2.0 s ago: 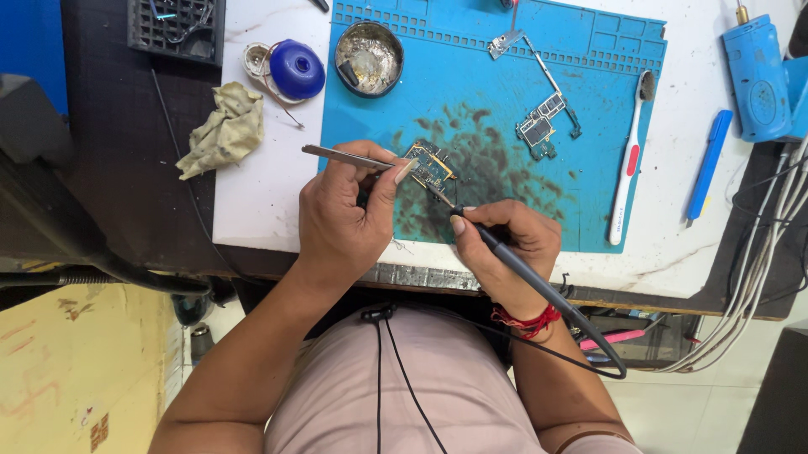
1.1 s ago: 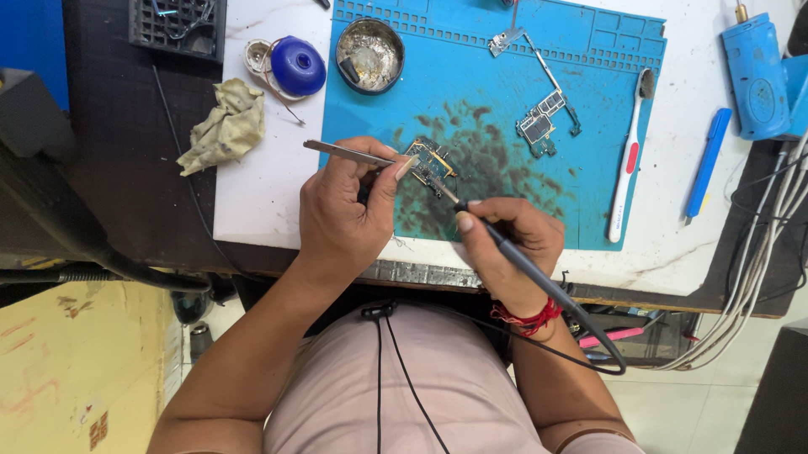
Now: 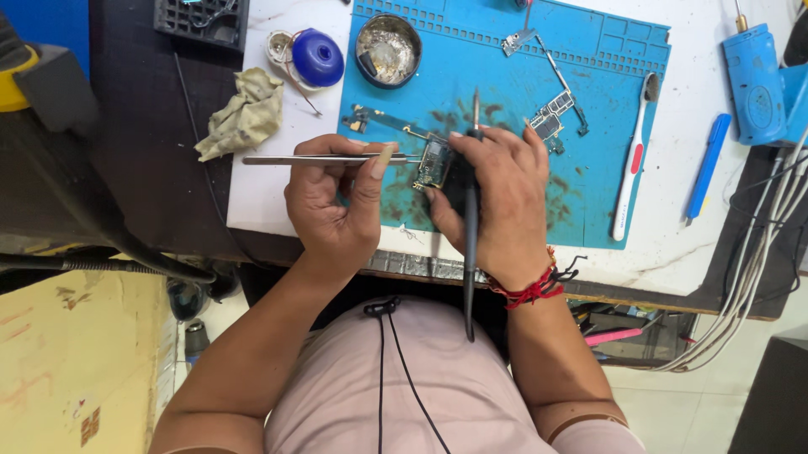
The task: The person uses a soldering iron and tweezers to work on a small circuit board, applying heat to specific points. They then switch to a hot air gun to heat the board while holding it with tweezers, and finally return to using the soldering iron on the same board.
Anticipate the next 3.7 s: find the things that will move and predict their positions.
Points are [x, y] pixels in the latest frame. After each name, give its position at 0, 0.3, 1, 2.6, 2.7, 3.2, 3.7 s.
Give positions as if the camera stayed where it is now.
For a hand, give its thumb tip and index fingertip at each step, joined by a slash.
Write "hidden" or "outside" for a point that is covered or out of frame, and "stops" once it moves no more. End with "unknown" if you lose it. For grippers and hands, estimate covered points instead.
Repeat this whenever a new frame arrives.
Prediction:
dark grey soldering iron: [472, 214] [486, 220] [504, 240] stops
metal tweezers: [328, 160] [341, 163] [358, 190] [362, 187] stops
left hand: [380, 162]/[356, 148] [390, 171]/[372, 154] [398, 184]/[381, 177] [402, 179]/[383, 172] stops
right hand: [433, 194]/[453, 139] [445, 189]/[474, 148] [465, 205]/[475, 190] [450, 200]/[464, 195] stops

